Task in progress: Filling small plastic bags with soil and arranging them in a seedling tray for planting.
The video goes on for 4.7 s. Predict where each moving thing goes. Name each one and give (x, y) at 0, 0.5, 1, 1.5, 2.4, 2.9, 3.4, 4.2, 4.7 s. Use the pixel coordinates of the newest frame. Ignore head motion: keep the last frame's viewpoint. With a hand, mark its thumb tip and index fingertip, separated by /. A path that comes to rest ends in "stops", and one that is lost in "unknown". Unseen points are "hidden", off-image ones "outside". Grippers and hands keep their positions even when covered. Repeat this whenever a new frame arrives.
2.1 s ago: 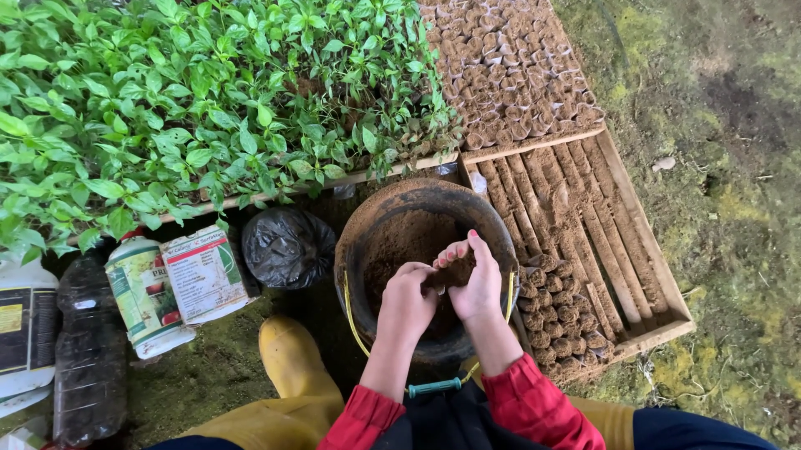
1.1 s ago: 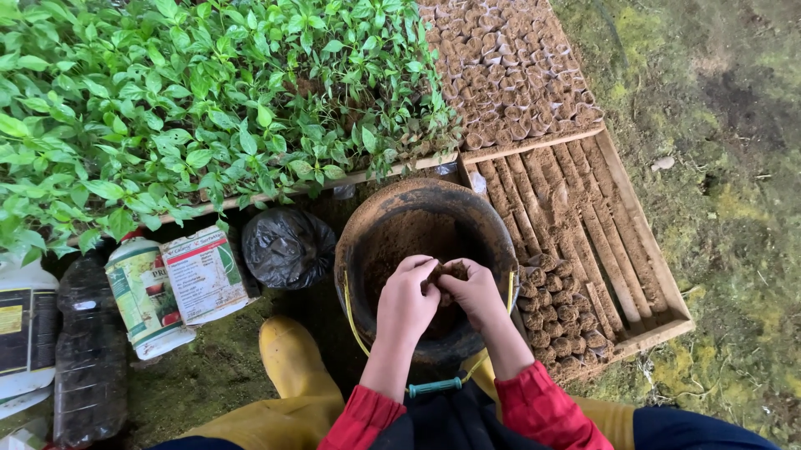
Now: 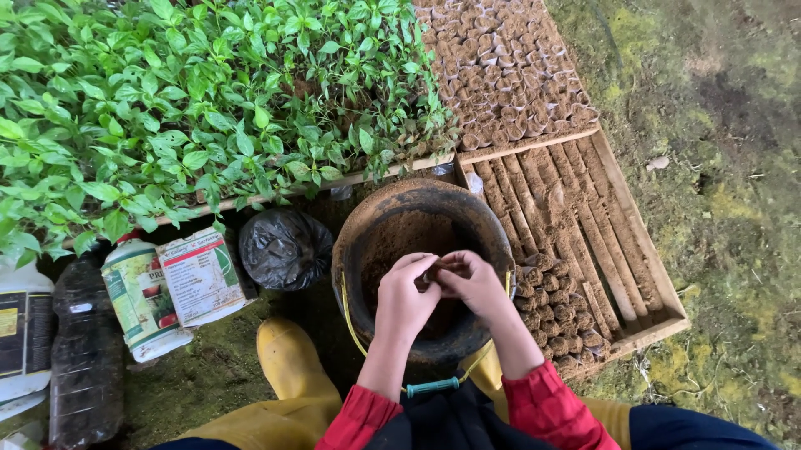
left hand: (430, 286)/(436, 258) (441, 282)/(451, 260) (442, 292)/(445, 254) (437, 286)/(436, 267) (434, 286)/(435, 269) (444, 298)/(447, 274) (442, 293)/(446, 268) (452, 281)/(448, 266) (456, 288)/(451, 267)
right hand: (439, 272)/(444, 261) (453, 271)/(450, 262) (452, 276)/(445, 269) (459, 264)/(454, 252) (469, 249)/(466, 252) (491, 224)/(484, 255) (467, 252)/(471, 254) (441, 278)/(452, 269) (445, 278)/(456, 271)

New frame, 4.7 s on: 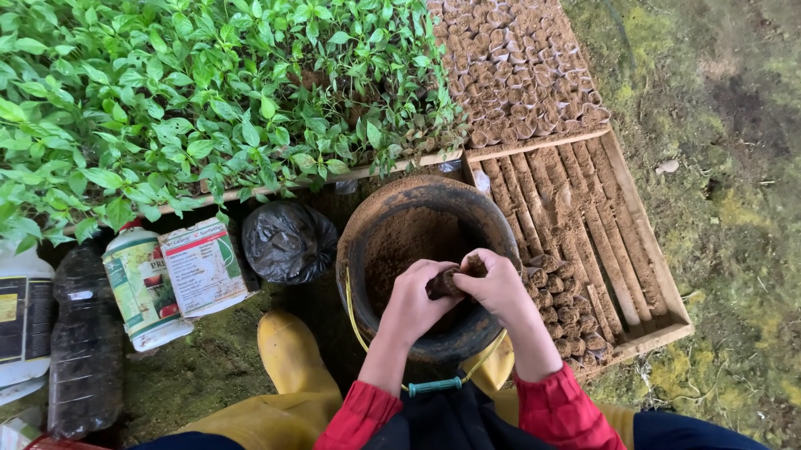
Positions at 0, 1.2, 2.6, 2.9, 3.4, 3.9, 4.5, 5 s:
small plastic soil bag: (443, 284) (447, 282) (429, 287) (437, 298) (472, 297) (563, 282) (536, 251) (531, 256)
left hand: (462, 287)/(457, 266) (453, 300)/(456, 273) (439, 304)/(433, 252) (434, 315)/(433, 261) (466, 311)/(457, 256) (496, 302)/(497, 263) (447, 344)/(446, 304) (457, 336)/(457, 301)
right hand: (450, 277)/(461, 271) (452, 246)/(452, 265) (440, 305)/(425, 269) (464, 337)/(431, 295) (514, 322)/(486, 304) (580, 296)/(566, 287) (544, 258)/(533, 247) (540, 275)/(529, 243)

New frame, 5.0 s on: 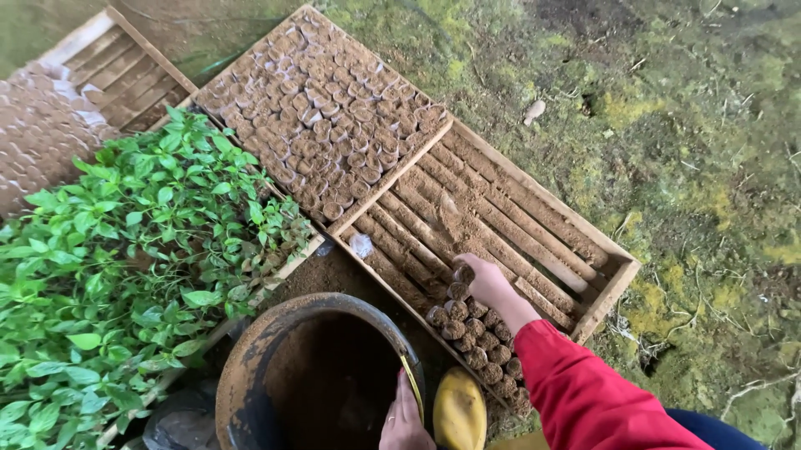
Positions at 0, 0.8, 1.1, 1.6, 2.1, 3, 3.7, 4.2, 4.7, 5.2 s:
small plastic soil bag: hidden hidden hidden (346, 398) (342, 402) (340, 390) (300, 405) (301, 407) (315, 405) (328, 394)
left hand: (425, 408)/(405, 374) (373, 380)/(366, 358) (321, 406)/(310, 384) (338, 406)/(336, 380) (316, 407)/(317, 386) (333, 414)/(319, 382) (290, 419)/(298, 400) (298, 414)/(302, 400) (314, 418)/(317, 397) (327, 417)/(330, 389)
right hand: (480, 290)/(453, 264) (381, 360)/(365, 356) (394, 417)/(387, 409) (358, 407)/(343, 391) (359, 400)/(351, 370) (352, 396)/(352, 383) (338, 414)/(329, 402) (386, 412)/(379, 391) (344, 397)/(341, 380) (333, 403)/(330, 383)

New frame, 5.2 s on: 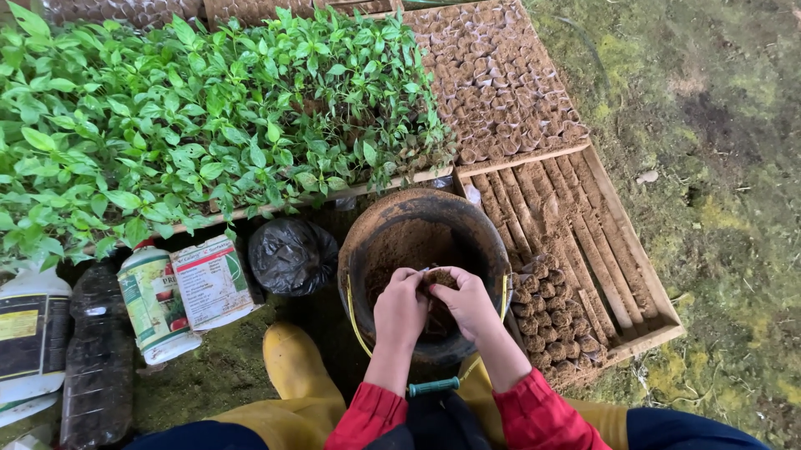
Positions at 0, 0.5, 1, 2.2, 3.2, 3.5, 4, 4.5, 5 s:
small plastic soil bag: (424, 280) (421, 290) (403, 269) (433, 285) (450, 285) (450, 285) (432, 285) (422, 284) (415, 285)
left hand: (417, 295)/(425, 278) (420, 302)/(423, 288) (402, 285)/(400, 265) (428, 290)/(433, 268) (451, 295)/(461, 271) (445, 308)/(452, 267) (440, 295)/(442, 274) (435, 289)/(429, 273) (429, 295)/(429, 276)
right hand: (429, 287)/(429, 273) (426, 302)/(421, 287) (406, 305)/(409, 288) (449, 291)/(443, 267) (460, 285)/(464, 267) (453, 292)/(457, 264) (457, 270)/(451, 264) (414, 324)/(413, 308) (420, 342)/(416, 325)

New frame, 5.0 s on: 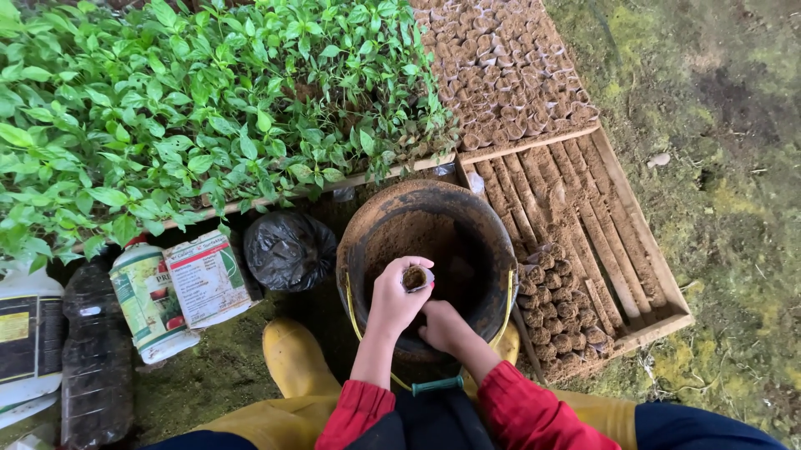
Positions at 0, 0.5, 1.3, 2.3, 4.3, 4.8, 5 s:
small plastic soil bag: (416, 278) (418, 279) (434, 283) (437, 287) (506, 276) (527, 271) (527, 271)
left hand: (429, 287)/(430, 268) (426, 292)/(431, 272) (439, 296)/(440, 277) (436, 298)/(433, 250) unknown
right hand: (421, 332)/(417, 315) (445, 286)/(441, 274) (465, 250)/(451, 259) (457, 308)/(425, 266) (527, 282)/(500, 270) (545, 262)/(515, 244) (549, 237)/(525, 228)

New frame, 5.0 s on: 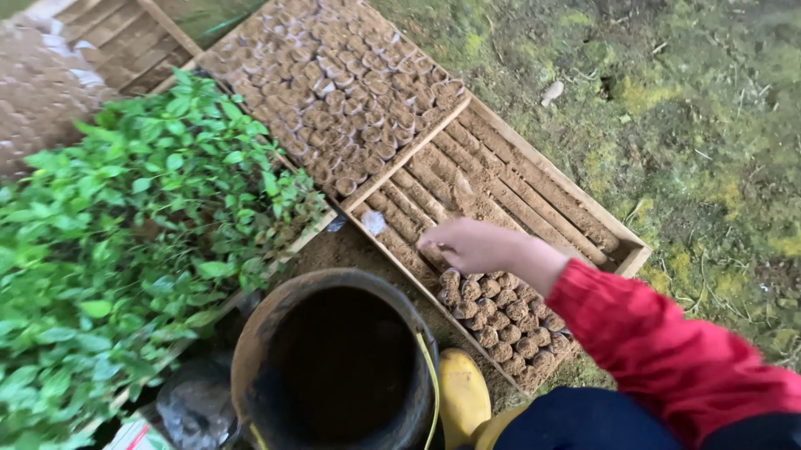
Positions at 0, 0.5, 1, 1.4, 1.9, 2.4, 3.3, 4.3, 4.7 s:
small plastic soil bag: hidden hidden hidden (310, 405) (303, 393) (285, 412) (336, 398) (333, 409) (329, 410)
right hand: (444, 249)/(418, 251) (413, 335)/(413, 333) (399, 349)/(385, 347) (331, 409)/(324, 375) (342, 357)/(336, 348) (386, 385)/(385, 375) (323, 342)/(319, 375) (318, 352)/(318, 395) (315, 358)/(316, 400)

